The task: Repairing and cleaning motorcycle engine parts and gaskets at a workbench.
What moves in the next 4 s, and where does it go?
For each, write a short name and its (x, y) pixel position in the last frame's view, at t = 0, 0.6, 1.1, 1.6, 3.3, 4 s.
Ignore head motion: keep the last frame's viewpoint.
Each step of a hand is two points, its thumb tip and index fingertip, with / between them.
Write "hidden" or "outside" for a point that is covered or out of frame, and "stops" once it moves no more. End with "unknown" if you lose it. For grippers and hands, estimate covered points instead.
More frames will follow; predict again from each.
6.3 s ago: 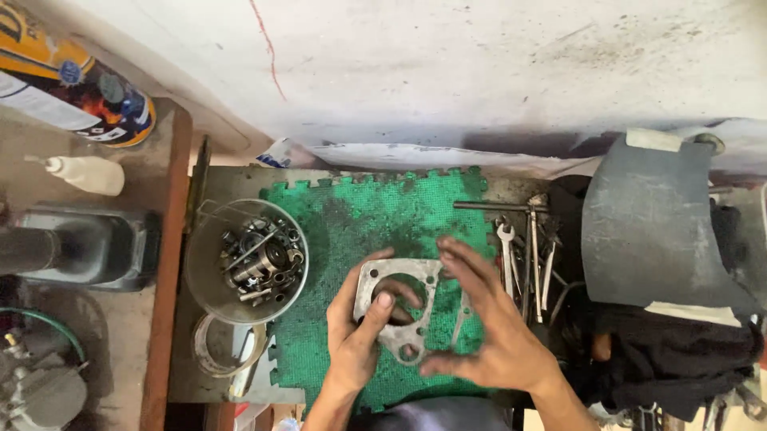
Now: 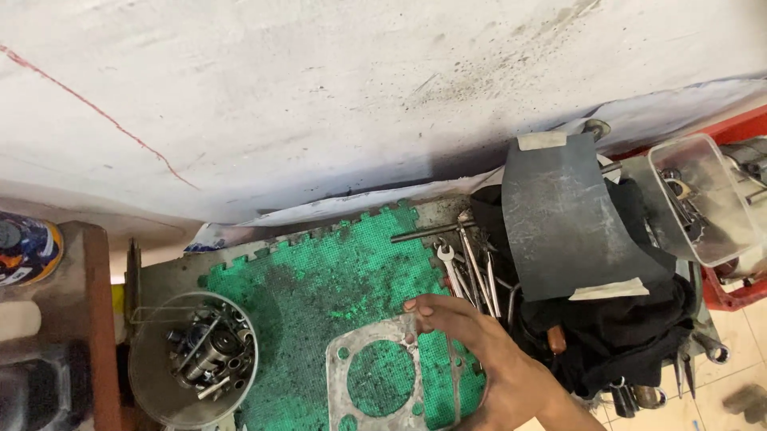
metal cylinder gasket: (395, 381) (389, 370) (385, 394) (362, 388) (374, 357) (380, 355)
right hand: outside/(423, 314) outside/(409, 338) outside/(395, 361) (402, 355)/(402, 332) outside (474, 390)/(484, 386)

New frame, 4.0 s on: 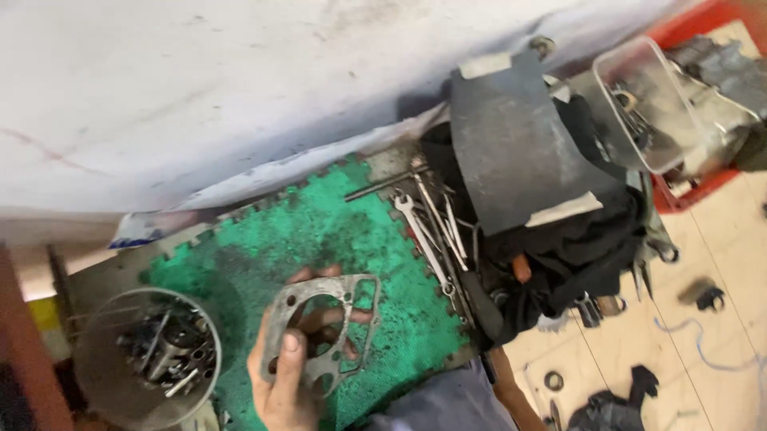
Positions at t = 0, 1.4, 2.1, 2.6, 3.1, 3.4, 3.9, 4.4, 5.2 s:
metal cylinder gasket: (324, 330) (284, 341) (323, 320) (294, 328) (204, 357) (281, 333) (334, 317) (306, 340) (315, 354)
gray sandpaper sheet with taped ends: (518, 146) (518, 146) (518, 146) (514, 147) (342, 275) (299, 292) stops
left hand: (290, 330)/(301, 273) (222, 355)/(277, 273) (242, 314)/(309, 264) (280, 323)/(279, 302) (175, 391)/(185, 351) (237, 346)/(252, 321) (292, 329)/(298, 318) (274, 357)/(274, 349) (307, 354)/(296, 354)
right hand: (453, 340)/(462, 334) (627, 321)/(622, 328) (543, 244)/(558, 231) (525, 229)/(529, 210) (368, 377)/(351, 358) (362, 356)/(356, 337) (375, 291)/(371, 272) (370, 263)/(377, 232) (352, 325)/(347, 314)

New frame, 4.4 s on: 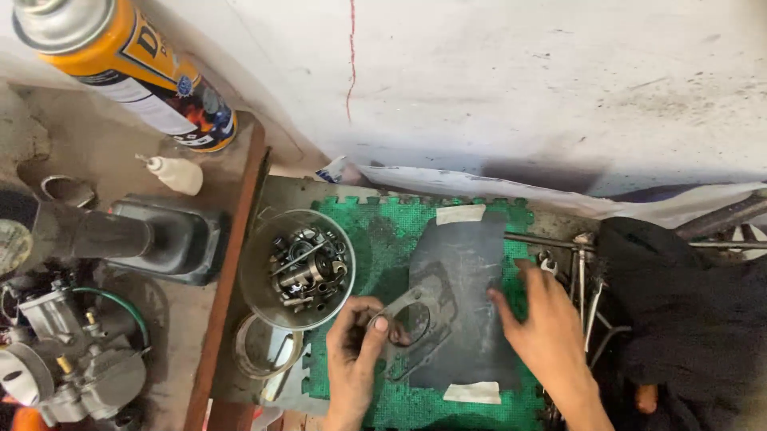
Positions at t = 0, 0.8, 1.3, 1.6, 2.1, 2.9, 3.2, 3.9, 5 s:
metal cylinder gasket: (417, 323) (423, 340) (419, 361) (430, 362) (442, 362) (448, 343) (476, 341) (476, 332) (467, 318)
black cloth rag: (689, 329) (689, 329) (689, 329) (689, 329) (689, 329) outside (748, 350) (680, 340) (680, 340)
folding steel feeler gauge: hidden hidden hidden hidden hidden hidden hidden outside (465, 320)
left hand: (388, 322)/(386, 316) (418, 336)/(406, 330) (412, 332)/(411, 333) (429, 342)/(428, 334) (441, 358)/(437, 342) (436, 320)/(440, 319) (460, 312)/(466, 314) (468, 308)/(466, 303) (457, 327)/(458, 308)
right hand: (497, 292)/(517, 268) (467, 335)/(465, 323) (442, 342)/(443, 325) (451, 341)/(455, 330) (458, 350)/(461, 337) outside (636, 335)/(659, 309) outside (497, 355)/(488, 328)

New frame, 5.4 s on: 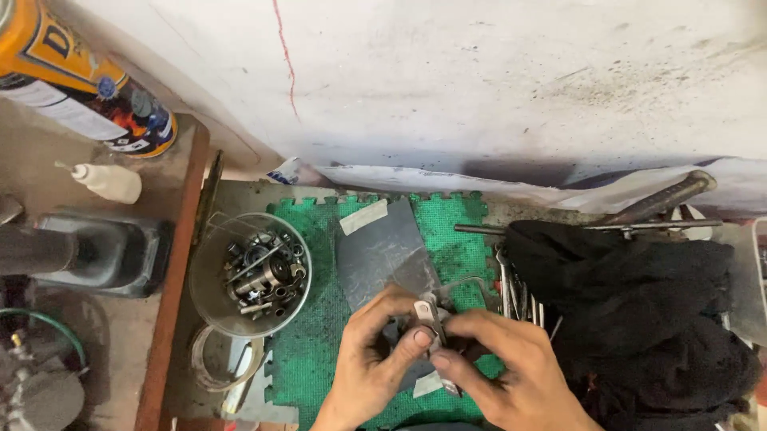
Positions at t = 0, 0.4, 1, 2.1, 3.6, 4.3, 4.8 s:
metal cylinder gasket: (437, 309) (405, 317) (417, 295) (380, 304) (408, 330) (418, 323) (417, 336)
folding steel feeler gauge: (436, 341) (429, 316) (414, 313) (452, 318) (415, 346) (450, 389) (584, 372)
left hand: (431, 335)/(425, 317) (419, 331)/(418, 313) (418, 324)/(410, 301) (398, 319)/(388, 304) (439, 355)/(423, 330) (394, 365)/(389, 326) (367, 292)/(387, 279)
right hand: (437, 359)/(446, 335) (437, 338)/(442, 310) (427, 337)/(439, 310) (454, 331)/(468, 313) (447, 348)/(451, 327) (495, 406)/(513, 383) (588, 362)/(600, 343)

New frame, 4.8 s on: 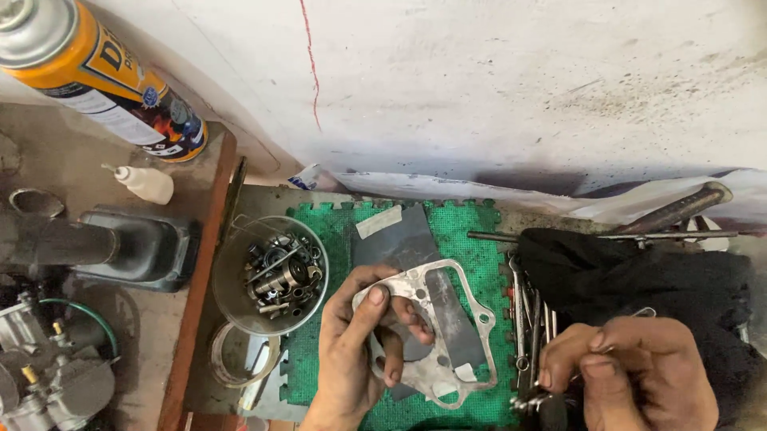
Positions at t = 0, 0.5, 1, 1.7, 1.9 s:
metal cylinder gasket: (425, 332) (437, 299) (421, 297) (437, 304) (444, 304)
folding steel feeler gauge: (587, 365) (448, 347) (438, 352) (456, 360) (462, 363)
left hand: (377, 288)/(396, 276) (440, 354)/(444, 325) (451, 359)/(444, 334) (449, 374)/(455, 345) (448, 367)/(455, 347)
right hand: (591, 356)/(602, 337) (501, 327)/(511, 315) (459, 352)/(479, 323) (467, 353)/(479, 344) (464, 363)/(480, 345)

